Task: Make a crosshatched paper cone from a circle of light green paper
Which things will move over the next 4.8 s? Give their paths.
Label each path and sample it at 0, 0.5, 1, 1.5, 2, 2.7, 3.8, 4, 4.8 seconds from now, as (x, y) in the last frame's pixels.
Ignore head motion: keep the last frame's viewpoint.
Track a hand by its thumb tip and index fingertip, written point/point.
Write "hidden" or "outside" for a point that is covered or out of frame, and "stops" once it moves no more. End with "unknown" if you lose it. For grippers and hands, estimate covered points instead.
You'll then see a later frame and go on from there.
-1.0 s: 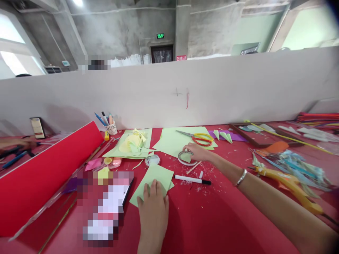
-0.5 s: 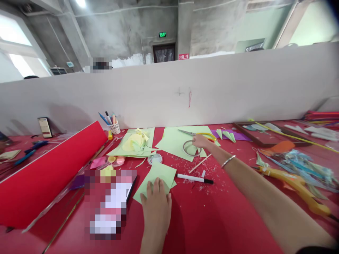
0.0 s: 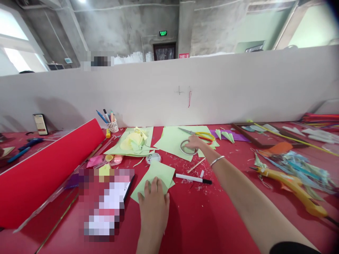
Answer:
tape roll: (189, 147) (190, 144) (196, 148) (208, 164) (178, 164) (191, 172) stops
notched light green paper sheet: (175, 143) (176, 142) (181, 137) (168, 168) (162, 173) (167, 174) stops
large light green paper sheet: (193, 131) (193, 131) (193, 131) (193, 131) (193, 131) (193, 131) (193, 131) (185, 138) (184, 133)
small light green paper scrap: hidden hidden hidden hidden (178, 197) (162, 188) (160, 189) (162, 189) (165, 188)
left hand: (162, 192)/(161, 180) (163, 192)/(162, 179) (164, 176)/(156, 165) (160, 177)/(157, 170) (186, 195)/(183, 187) (163, 181)/(158, 193) (160, 187)/(156, 197) (163, 186)/(159, 197) (166, 185)/(163, 195)
right hand: (186, 145)/(187, 143) (188, 139)/(188, 139) (192, 139)/(194, 138) (209, 153)/(211, 157) (182, 157)/(186, 170) (187, 159)/(190, 162) unknown

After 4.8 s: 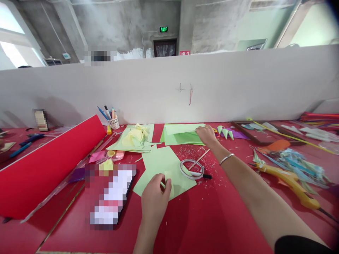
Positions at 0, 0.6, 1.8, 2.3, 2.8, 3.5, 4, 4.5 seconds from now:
large light green paper sheet: (185, 130) (182, 130) (183, 135) (183, 133) (183, 136) (186, 125) (200, 99) (222, 143)
small light green paper scrap: (167, 182) (169, 181) (172, 181) (172, 181) (172, 181) (172, 183) (176, 180) (164, 175)
left hand: (168, 179)/(165, 189) (169, 180)/(166, 189) (172, 180)/(168, 189) (172, 180)/(168, 189) (172, 180)/(168, 189) (173, 180)/(169, 189) (176, 181)/(174, 185) (165, 175)/(161, 163)
right hand: (199, 131)/(197, 133) (192, 132)/(195, 132) (189, 138)/(189, 141) (187, 136)/(189, 139) (189, 141)/(188, 142) (195, 121)/(195, 124) (223, 100)/(222, 104) unknown

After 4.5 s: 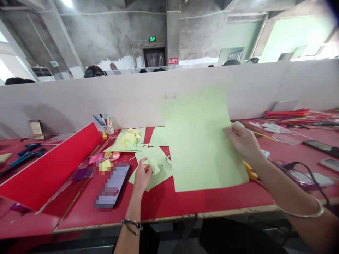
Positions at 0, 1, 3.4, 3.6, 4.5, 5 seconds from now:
large light green paper sheet: (184, 135) (215, 208) hidden (203, 182) (202, 177) (204, 181)
white marker: hidden hidden (188, 138) (218, 161) (208, 208) (217, 229)
light green paper offcut: (133, 177) (133, 177) (133, 177) (133, 177) (136, 174) (136, 170)
left hand: (153, 166)/(150, 158) (141, 187)/(140, 176) unknown

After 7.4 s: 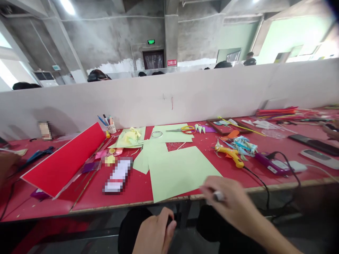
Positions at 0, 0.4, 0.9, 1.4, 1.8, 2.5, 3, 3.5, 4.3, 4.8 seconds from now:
large light green paper sheet: (181, 171) (181, 171) (181, 171) (181, 171) (182, 170) (191, 180) (195, 182) (193, 178) stops
white marker: (219, 195) (198, 202) (197, 196) (194, 195) (188, 189) (189, 184) (194, 185) stops
black marker cap: (169, 221) (183, 216) (180, 212) (178, 208) (182, 198) (194, 199) (199, 201) stops
left hand: (171, 220)/(172, 224) (185, 219)/(184, 216) (184, 211)/(184, 208) (183, 208)/(184, 210) (184, 200)/(183, 192) (172, 195)/(172, 178) (162, 168)/(161, 159) (169, 160)/(170, 160) (165, 140)/(163, 139) (173, 157)/(171, 159)
right hand: (200, 192)/(207, 204) (185, 203)/(188, 206) (184, 196)/(185, 199) (180, 193)/(189, 195) (182, 178)/(187, 179) (183, 183)/(182, 177) (187, 187)/(185, 178) stops

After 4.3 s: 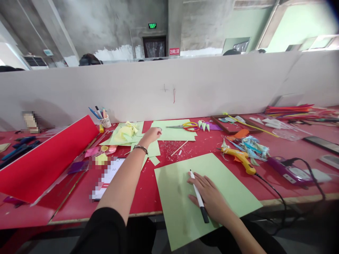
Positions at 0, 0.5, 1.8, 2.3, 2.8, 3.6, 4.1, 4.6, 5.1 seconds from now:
white marker: (198, 195) (198, 194) (198, 194) (197, 192) (194, 191) (195, 158) (193, 162) (191, 162) (186, 165)
black marker cap: (204, 214) (204, 214) (204, 215) (202, 212) (198, 209) (207, 161) (205, 164) (200, 165) (195, 167)
thin wooden stick: (180, 148) (180, 148) (190, 148) (180, 143) stops
left hand: (164, 137)/(162, 135) (173, 157)/(171, 158) (183, 157)/(179, 151) (170, 147)/(170, 141) (110, 162)/(113, 158) (173, 184)/(173, 170) (161, 176)/(164, 167) stops
right hand: (190, 195)/(187, 183) (190, 194)/(187, 182) (190, 195)/(187, 184) (189, 193)/(186, 182) (186, 190)/(185, 180) (187, 153)/(182, 154) (183, 157)/(183, 160) (181, 157)/(182, 161) (176, 160)/(177, 164)

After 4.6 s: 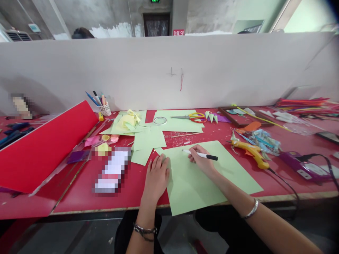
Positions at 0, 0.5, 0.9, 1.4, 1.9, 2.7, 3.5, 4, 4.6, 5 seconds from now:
large light green paper sheet: (206, 174) (206, 174) (206, 174) (206, 174) (206, 174) (207, 182) (205, 187) (203, 184) stops
white marker: (201, 155) (196, 157) (194, 161) (197, 165) (205, 169) (231, 183) (215, 158) (195, 170) (194, 171) (195, 166)
black marker cap: (212, 157) (207, 160) (208, 160) (211, 157) (214, 155) (236, 201) (230, 161) (209, 160) (207, 163) (209, 164)
left hand: (167, 169)/(170, 159) (167, 168)/(168, 158) (165, 167)/(167, 157) (165, 168)/(167, 157) (165, 167)/(167, 157) (174, 190)/(171, 177) (169, 185)/(172, 172) (167, 181)/(173, 168) stops
right hand: (190, 149)/(191, 153) (185, 152)/(185, 156) (183, 157)/(183, 161) (186, 165)/(188, 170) (196, 173)/(197, 178) (221, 180)/(218, 173) (204, 154)/(195, 157) (186, 171)/(188, 175) (184, 172)/(187, 176) (186, 166)/(187, 169)

